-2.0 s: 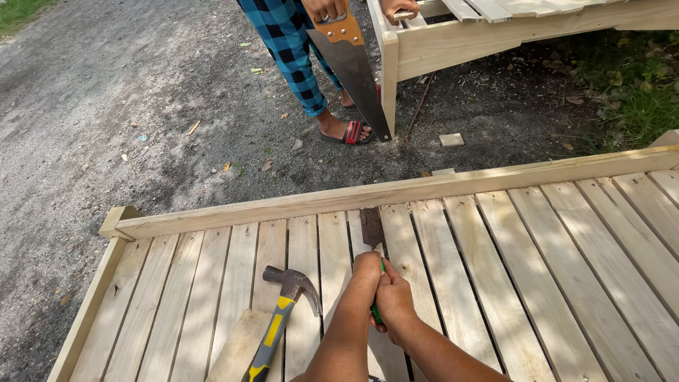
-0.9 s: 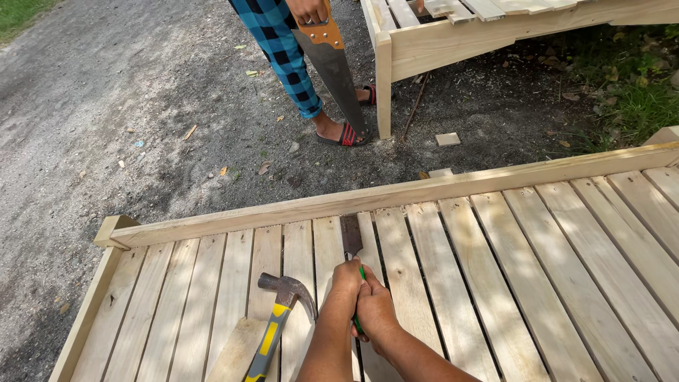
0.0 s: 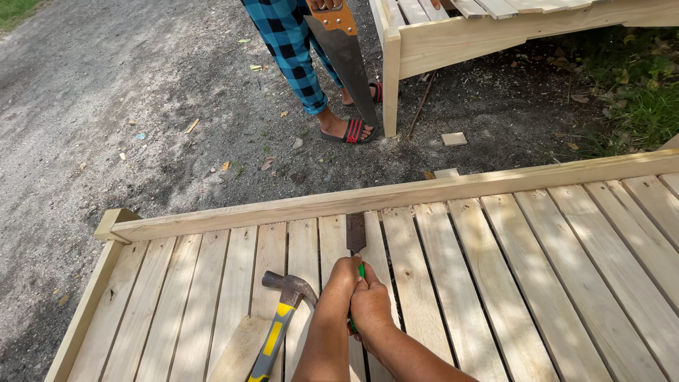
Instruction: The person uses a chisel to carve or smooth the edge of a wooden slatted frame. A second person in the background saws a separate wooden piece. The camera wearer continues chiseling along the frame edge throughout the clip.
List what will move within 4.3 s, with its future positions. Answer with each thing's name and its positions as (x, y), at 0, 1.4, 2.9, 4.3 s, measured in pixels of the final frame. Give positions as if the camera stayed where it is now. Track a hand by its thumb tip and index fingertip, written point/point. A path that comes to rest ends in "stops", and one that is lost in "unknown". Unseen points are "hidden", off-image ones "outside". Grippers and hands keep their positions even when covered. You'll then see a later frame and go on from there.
green-handled chisel: (358, 260) (347, 263) (330, 265) (324, 268)
left hand: (356, 259)/(366, 290) (349, 262)/(356, 276) (329, 271)/(333, 287) (321, 262)/(325, 276)
right hand: (362, 279)/(365, 266) (352, 286)/(352, 268) (339, 281)/(343, 271) (328, 286)/(332, 270)

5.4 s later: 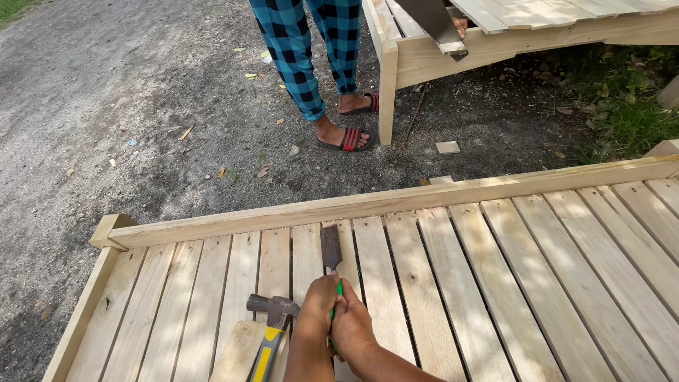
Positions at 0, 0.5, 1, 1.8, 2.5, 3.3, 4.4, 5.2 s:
green-handled chisel: (335, 275) (332, 271) (332, 275) (333, 271) (339, 267) (337, 270) (349, 266) (353, 249)
left hand: (334, 277)/(338, 305) (330, 273)/(327, 306) (321, 278)/(337, 303) (335, 261)/(337, 279) (341, 259)/(343, 277) (336, 264)/(342, 289) (348, 253)/(356, 270) (348, 235)/(357, 250)
right hand: (341, 295)/(341, 279) (335, 289)/(340, 280) (335, 293)/(340, 284) (336, 296)/(339, 278) (344, 292)/(348, 277) (343, 279)/(340, 270) (356, 276)/(353, 265) (354, 244)/(346, 256)

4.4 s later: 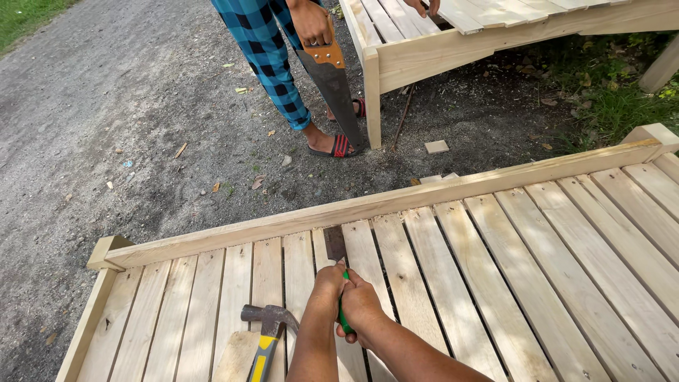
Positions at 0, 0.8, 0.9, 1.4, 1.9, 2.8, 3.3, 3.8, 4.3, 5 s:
green-handled chisel: (342, 271) (343, 253) (344, 253) (364, 268) (390, 266) (364, 280) (363, 273) (362, 277) (364, 305) (370, 318)
left hand: (341, 258)/(350, 274) (339, 240)/(349, 254) (338, 238)/(348, 254) (362, 254)/(369, 261) (392, 259)/(398, 269) (373, 275)/(378, 281) (368, 269)/(380, 273) (366, 275)/(375, 280) (367, 296)/(376, 301) (375, 306)/(382, 319)
right hand: (347, 279)/(345, 269) (344, 248)/(336, 261) (343, 249)/(336, 264) (374, 269)/(363, 265) (407, 280)/(401, 267) (372, 311)/(380, 291) (370, 305)/(377, 272) (369, 309)/(377, 278) (370, 344)/(378, 334) (370, 352)/(381, 336)

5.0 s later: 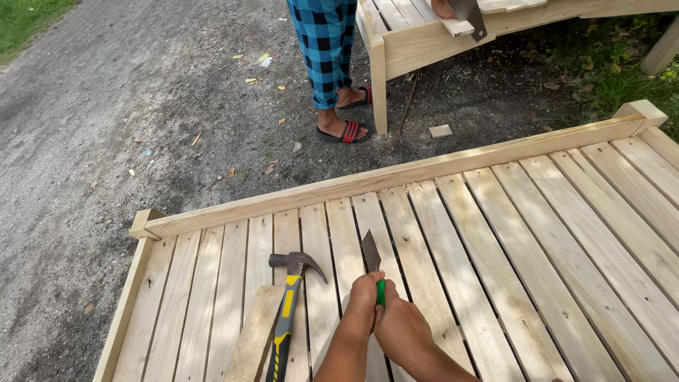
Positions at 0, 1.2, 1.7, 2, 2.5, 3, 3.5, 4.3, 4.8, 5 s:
green-handled chisel: (378, 278) (413, 299) (422, 315) (427, 323) (436, 333) (446, 356) (443, 360) (425, 330) (415, 304) (417, 310)
left hand: (382, 270)/(389, 281) (413, 289)/(420, 299) (422, 304)/(429, 310) (427, 310)/(404, 312) (470, 314)/(464, 348) (488, 340)/(478, 366) (482, 345)/(472, 369) (461, 313)/(456, 336) (443, 289)/(440, 309) (449, 296)/(442, 318)
right hand: (378, 302)/(388, 292) (434, 304)/(428, 329) (442, 322)/(432, 340) (450, 334)/(439, 352) (456, 335)/(445, 362) (471, 362)/outside (466, 369)/outside (452, 325)/(434, 352) (433, 305)/(422, 327) (441, 305)/(423, 334)

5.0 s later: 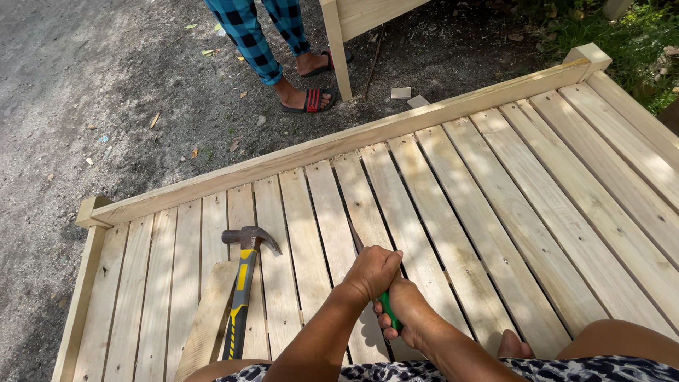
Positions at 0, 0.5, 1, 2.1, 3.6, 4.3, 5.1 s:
green-handled chisel: (371, 272) (371, 265) (389, 299) (381, 289) (363, 239) (370, 241) (319, 214)
left hand: (401, 255)/(397, 277) (398, 245)/(395, 266) (427, 282)/(416, 304) (413, 272)/(407, 295) (379, 217)/(383, 234) (396, 229)/(396, 250) (307, 241)/(298, 223)
right hand: (393, 264)/(377, 293) (389, 262)/(377, 286) (412, 302)/(401, 327) (405, 289)/(391, 313) (372, 233)/(363, 241) (388, 245)/(379, 262) (326, 237)/(329, 216)

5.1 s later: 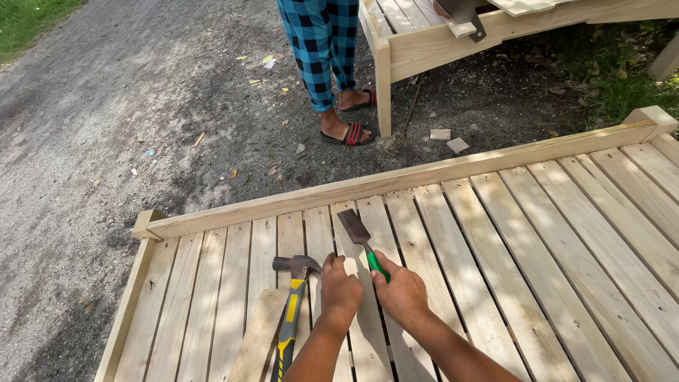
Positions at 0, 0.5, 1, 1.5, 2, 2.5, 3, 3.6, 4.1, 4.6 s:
green-handled chisel: (368, 249) (347, 243) (337, 248) (330, 246) (329, 246) (325, 246) (330, 246) (325, 247) stops
left hand: (351, 275)/(343, 255) (352, 295)/(347, 287) (330, 258)/(340, 269) (320, 257)/(325, 246) (318, 257)/(325, 248) (315, 254)/(322, 246) (322, 255)/(328, 246) (314, 255)/(321, 245) (313, 260)/(320, 251) (314, 254)/(320, 244)
right hand: (375, 274)/(378, 252) (356, 259)/(358, 242) (340, 258)/(341, 258) (332, 252)/(337, 238) (329, 253)/(335, 237) (327, 253)/(332, 239) (334, 255)/(338, 241) (324, 252)/(330, 239) stops

